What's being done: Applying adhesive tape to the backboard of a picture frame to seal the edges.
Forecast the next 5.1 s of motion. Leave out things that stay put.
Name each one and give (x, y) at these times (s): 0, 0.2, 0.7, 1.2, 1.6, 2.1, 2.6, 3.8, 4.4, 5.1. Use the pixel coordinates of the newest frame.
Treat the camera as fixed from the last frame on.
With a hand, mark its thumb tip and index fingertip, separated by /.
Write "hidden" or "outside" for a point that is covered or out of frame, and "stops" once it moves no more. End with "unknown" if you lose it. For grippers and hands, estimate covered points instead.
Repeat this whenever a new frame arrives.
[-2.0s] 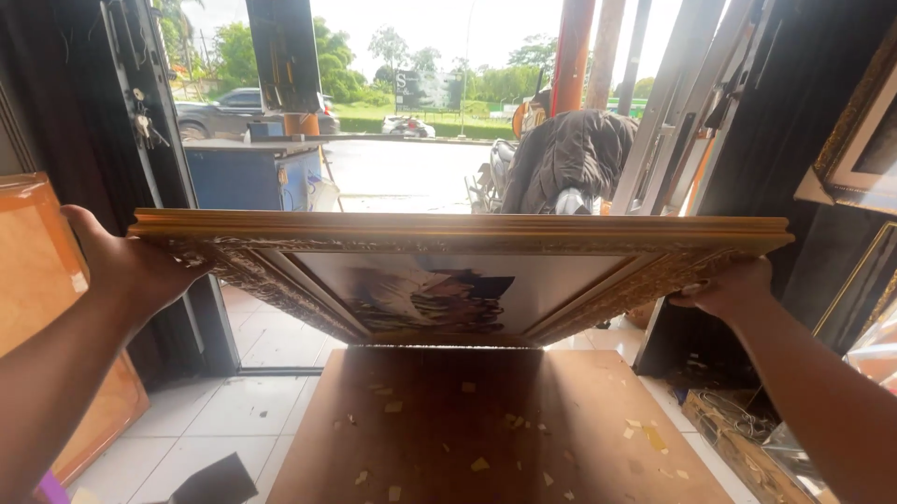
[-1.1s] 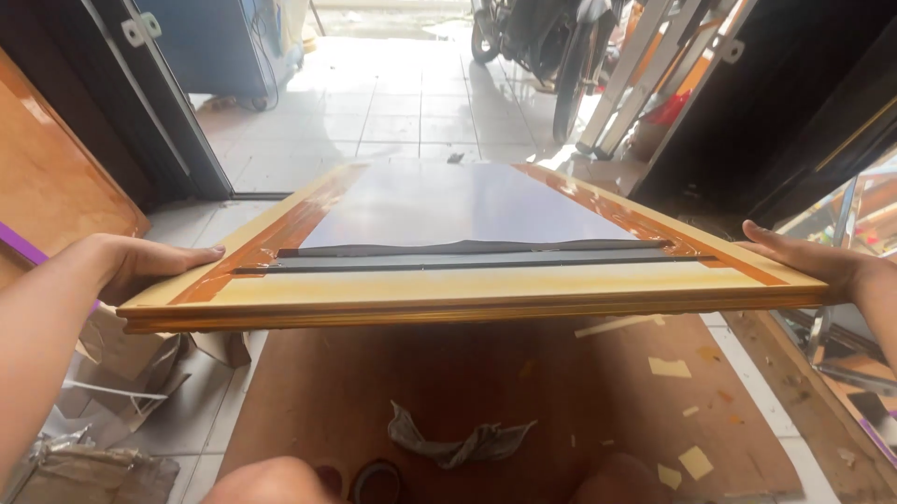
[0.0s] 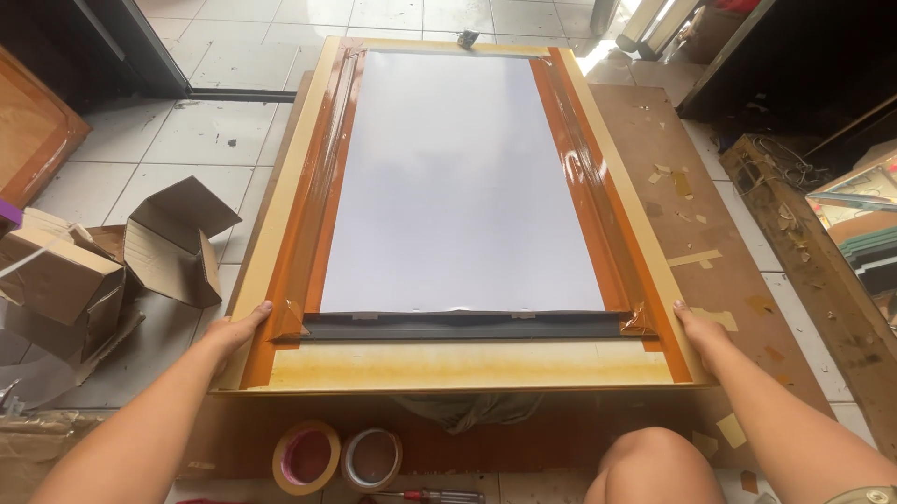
grey cloth rag: (469, 410) (469, 410) (469, 410) (433, 389) (453, 393) (485, 413) stops
brown packing tape roll: (373, 458) (373, 458) (373, 458) (373, 458) (373, 458) (373, 458) (385, 451) (414, 335) (297, 280) (388, 330)
beige masking tape roll: (306, 458) (306, 458) (306, 458) (306, 458) (306, 458) (306, 458) (340, 464) (375, 420) (426, 399) (415, 424)
left hand: (268, 304)/(239, 327) (274, 300)/(238, 315) (292, 299)/(269, 287) (413, 379)/(437, 347) (381, 425)/(405, 386) (358, 451)/(350, 414) (348, 497)/(380, 427) (423, 341)/(425, 337) (314, 274)/(311, 271) (396, 349)/(402, 336)
right hand: (670, 303)/(687, 323) (667, 298)/(674, 319) (641, 311)/(647, 289) (452, 384)/(466, 394) (476, 343)/(479, 377) (408, 402)/(419, 368) (396, 427)/(399, 423) (390, 407)/(418, 366) (407, 405)/(427, 365) (415, 388)/(412, 389)

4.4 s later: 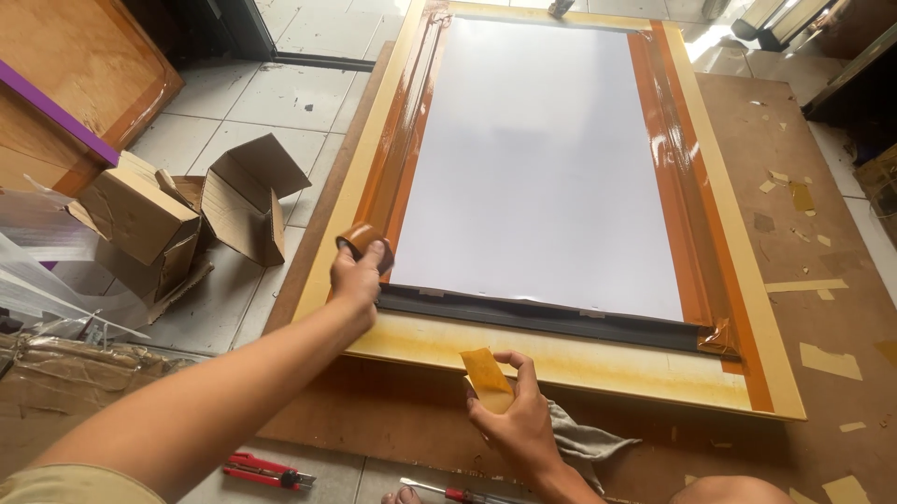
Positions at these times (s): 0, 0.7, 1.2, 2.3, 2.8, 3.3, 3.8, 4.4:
brown packing tape roll: (364, 248) (454, 313) (466, 321) (475, 335) (478, 338) (493, 332) (494, 327) (506, 326)
beige masking tape roll: (491, 396) (476, 418) (462, 422) (484, 419) stops
left hand: (381, 244)/(378, 240) (460, 335)/(467, 322) (469, 344)/(477, 333) (479, 357)/(489, 342) (482, 366)/(491, 353) (501, 356)/(489, 345) (514, 346)/(502, 334) (495, 339)/(501, 316)
right hand: (467, 398)/(491, 358) (475, 381)/(470, 380) (480, 374)/(466, 373) (511, 356)/(508, 351) (496, 356)/(515, 320) (527, 334)/(530, 326) (521, 333)/(520, 343) (533, 314)/(529, 321)

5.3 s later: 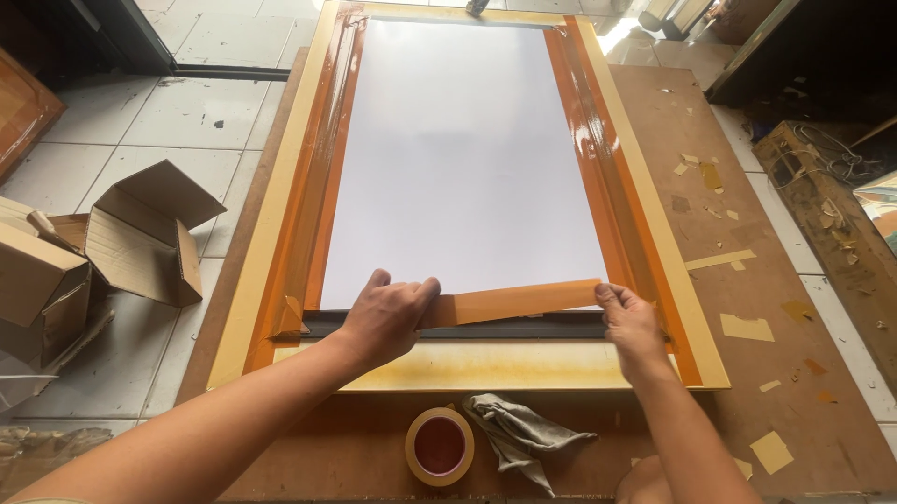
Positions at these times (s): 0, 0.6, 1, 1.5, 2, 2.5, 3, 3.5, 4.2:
brown packing tape roll: (418, 311) (457, 303) (482, 304) (492, 302) stops
left hand: (413, 320)/(431, 292) (464, 322)/(469, 291) (487, 324)/(490, 296) (498, 318)/(497, 296) (503, 321)/(498, 304) stops
right hand: (600, 285)/(595, 289) (640, 294)/(642, 297) (651, 296)/(651, 309) (651, 302)/(651, 315) (649, 303)/(649, 316) (647, 303)/(648, 315) (646, 304)/(653, 311) (650, 342)/(637, 305) (651, 341)/(641, 303)

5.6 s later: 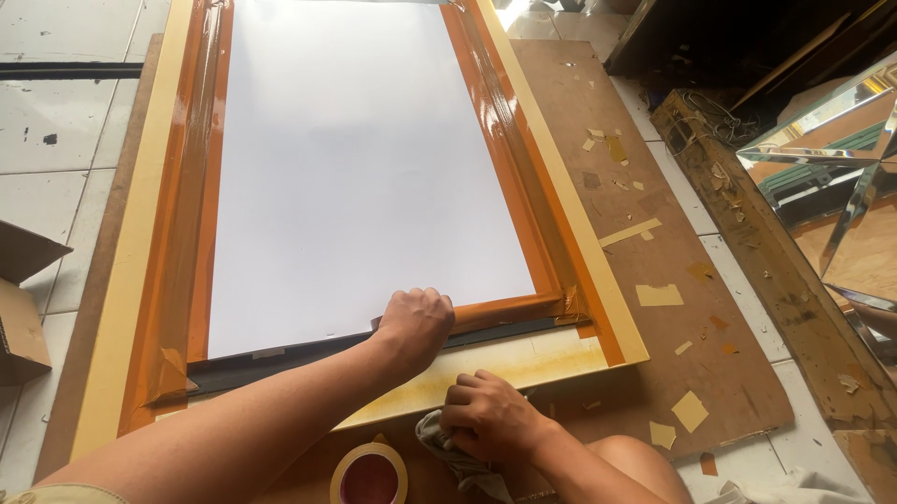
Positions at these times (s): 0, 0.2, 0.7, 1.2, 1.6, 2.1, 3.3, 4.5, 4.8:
grey cloth rag: (451, 441) (484, 361) (466, 365) (516, 331) (575, 319) (575, 308) (577, 309) (508, 315) (507, 314)
brown packing tape roll: (399, 325) (399, 326) (400, 329) (399, 328) (398, 330) (400, 327) (399, 328) (250, 347) (109, 377)
left hand: (414, 332)/(428, 320) (421, 337)/(428, 320) (425, 340)/(427, 320) (417, 334)/(430, 326) (413, 331)/(427, 331) (420, 342)/(428, 327) (421, 346)/(427, 322) (209, 343)/(246, 340) (75, 381)/(109, 361)
right hand: (460, 418)/(454, 423) (534, 334)/(525, 334) (467, 363)/(468, 330) (463, 358)/(495, 316) (505, 328)/(548, 299) (540, 328)/(559, 292) (539, 338)/(563, 295) (479, 359)/(485, 305) (479, 355)/(489, 305)

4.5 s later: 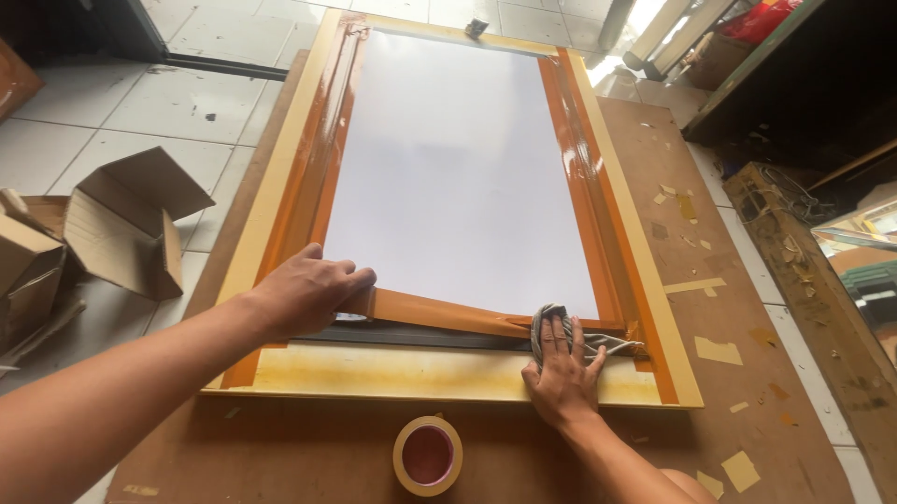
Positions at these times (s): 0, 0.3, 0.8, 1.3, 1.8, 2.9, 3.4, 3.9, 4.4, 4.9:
grey cloth rag: (563, 332) (563, 331) (560, 329) (558, 328) (554, 328) (525, 328) (500, 329) (348, 311) (479, 319) (342, 309)
brown packing tape roll: (350, 300) (237, 300) (200, 301) (217, 301) (229, 300) (229, 304) (225, 305) (221, 302) (225, 277) (217, 284)
left hand: (322, 289)/(348, 294) (213, 296)/(240, 287) (221, 313)/(208, 284) (235, 311)/(242, 281) (230, 300)/(251, 287) (239, 307)/(247, 281) (239, 311)/(242, 282) (233, 317)/(234, 290) (238, 309)/(238, 270) (235, 313)/(228, 276)
right hand: (531, 365)/(545, 317) (532, 361)/(548, 318) (528, 360)/(542, 318) (527, 356)/(543, 317) (520, 358)/(533, 317) (492, 363)/(502, 315) (463, 366)/(477, 319) (307, 358)/(317, 311) (452, 351)/(452, 310) (323, 350)/(309, 306)

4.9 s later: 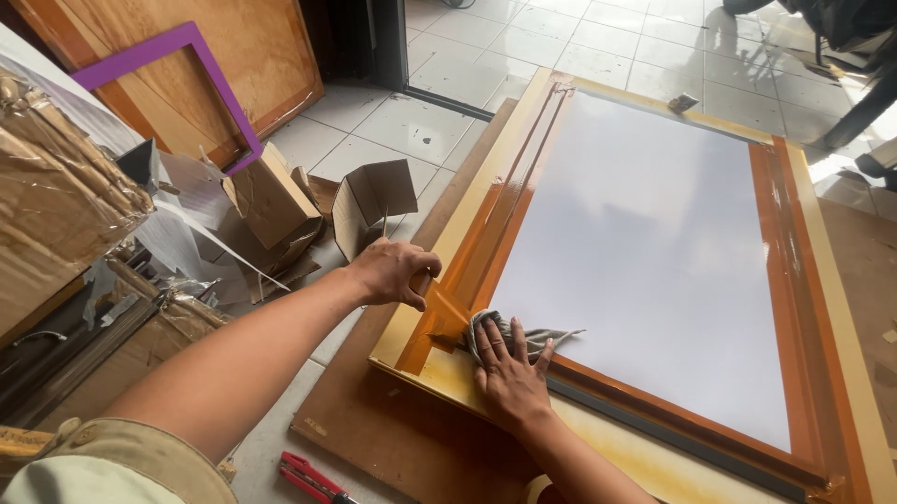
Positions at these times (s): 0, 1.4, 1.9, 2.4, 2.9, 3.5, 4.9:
grey cloth rag: (502, 336) (545, 361) (545, 361) (545, 361) (545, 361) (545, 361) (569, 373)
brown packing tape roll: (418, 281) (387, 286) (404, 293) (439, 291) (441, 288) (426, 280) (422, 301)
red utility knife: (314, 480) (283, 467) (454, 349) (490, 356) (467, 342) (460, 354) (453, 438)
left hand: (426, 310)/(430, 278) (365, 291)/(349, 265) (388, 309)/(411, 259) (410, 279)/(439, 271) (424, 276)/(448, 267) (402, 270)/(428, 257) (397, 291)/(422, 281)
right hand: (483, 369)/(479, 324) (289, 493)/(301, 461) (447, 361)/(443, 345) (488, 358)/(485, 358) (462, 342)/(457, 348) (460, 375)/(454, 378) (489, 356)/(500, 322)

